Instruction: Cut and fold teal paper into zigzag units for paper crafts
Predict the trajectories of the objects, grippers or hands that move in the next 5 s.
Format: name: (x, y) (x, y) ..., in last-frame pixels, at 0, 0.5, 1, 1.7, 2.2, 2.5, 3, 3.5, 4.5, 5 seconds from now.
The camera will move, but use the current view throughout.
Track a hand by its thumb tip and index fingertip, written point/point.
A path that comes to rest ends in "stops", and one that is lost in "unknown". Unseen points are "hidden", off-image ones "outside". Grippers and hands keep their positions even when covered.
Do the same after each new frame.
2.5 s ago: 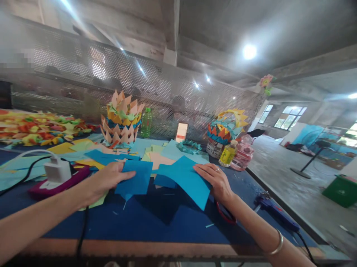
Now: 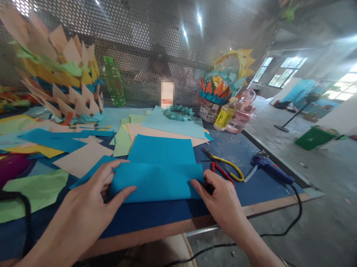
left hand: (131, 182)/(121, 161) (128, 173)/(123, 156) (133, 196)/(157, 176) (181, 233)/(189, 200) (181, 230)/(188, 200) (173, 224)/(189, 197) (175, 232)/(185, 195) (170, 255)/(175, 200) (124, 260)/(123, 208) (121, 255)/(125, 208)
right hand: (193, 180)/(208, 191) (191, 179)/(203, 187) (191, 181)/(202, 190) (195, 181)/(197, 174) (209, 204)/(195, 186) (180, 233)/(185, 190) (178, 236)/(183, 196) (182, 230)/(183, 195) (158, 243)/(164, 198) (170, 240)/(176, 198)

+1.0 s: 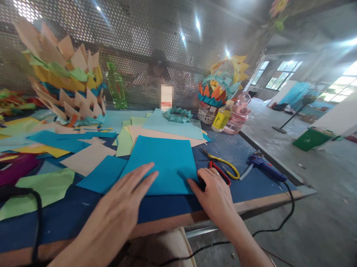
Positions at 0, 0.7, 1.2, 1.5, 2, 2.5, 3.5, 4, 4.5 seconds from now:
left hand: (135, 192)/(158, 174) (181, 228)/(188, 197) (181, 225)/(187, 196) (172, 220)/(188, 193) (175, 226)/(184, 192) (170, 247)/(174, 196) (127, 252)/(127, 204) (124, 248)/(128, 203) (124, 226)/(127, 199)
right hand: (190, 179)/(200, 187) (193, 179)/(196, 173) (206, 199)/(193, 183) (180, 226)/(184, 186) (178, 229)/(182, 192) (181, 224)/(182, 191) (159, 236)/(164, 194) (170, 233)/(175, 195) (189, 212)/(189, 184)

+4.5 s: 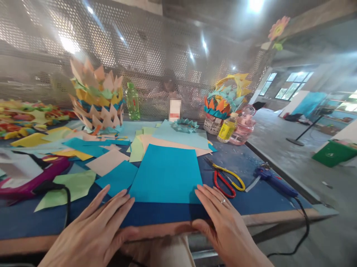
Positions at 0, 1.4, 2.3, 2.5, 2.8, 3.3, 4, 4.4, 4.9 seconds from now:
large teal paper sheet: (168, 173) (168, 162) (168, 155) (166, 154) (166, 155) (167, 154) (169, 160) (169, 169) (142, 126)
left hand: (134, 225)/(138, 201) (142, 164)/(147, 164) (151, 143)/(151, 141) (151, 147)/(152, 144) (149, 147)/(149, 144) (144, 150)/(150, 143) (152, 156)/(157, 146) (157, 169)/(164, 162) (152, 134)/(151, 131)
right hand: (194, 219)/(194, 191) (197, 172)/(193, 172) (182, 141)/(182, 139) (181, 146)/(181, 141) (183, 148)/(180, 142) (186, 147)/(182, 142) (186, 146)/(184, 143) (183, 146)/(177, 143) (174, 138)/(164, 137)

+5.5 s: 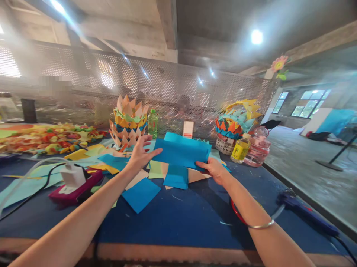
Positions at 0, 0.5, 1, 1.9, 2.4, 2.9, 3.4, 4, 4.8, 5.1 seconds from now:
large teal paper sheet: (182, 152) (177, 166) (176, 169) (180, 167) stops
left hand: (163, 149)/(155, 138) (164, 170)/(164, 163) (167, 171)/(164, 166) unknown
right hand: (194, 163)/(194, 160) (193, 170)/(193, 166) (192, 170)/(199, 171) (196, 172)/(202, 174) (196, 172)/(201, 171) (197, 172)/(200, 171) (196, 172)/(201, 172) (197, 172)/(201, 172) (194, 172)/(200, 170) (185, 176)/(201, 164)

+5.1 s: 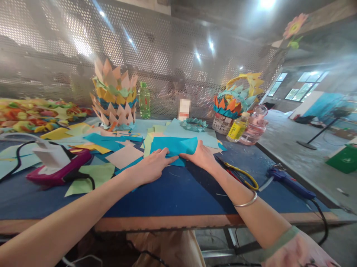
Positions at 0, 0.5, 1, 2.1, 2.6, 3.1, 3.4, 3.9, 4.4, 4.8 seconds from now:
right hand: (180, 155)/(196, 144) (189, 156)/(197, 145) (197, 156)/(200, 150) (180, 155)/(184, 156) (181, 155)/(184, 156) (195, 151)/(196, 152) (193, 146)/(196, 144) (188, 150)/(197, 137) (189, 147)/(191, 141) (191, 143)/(194, 140)

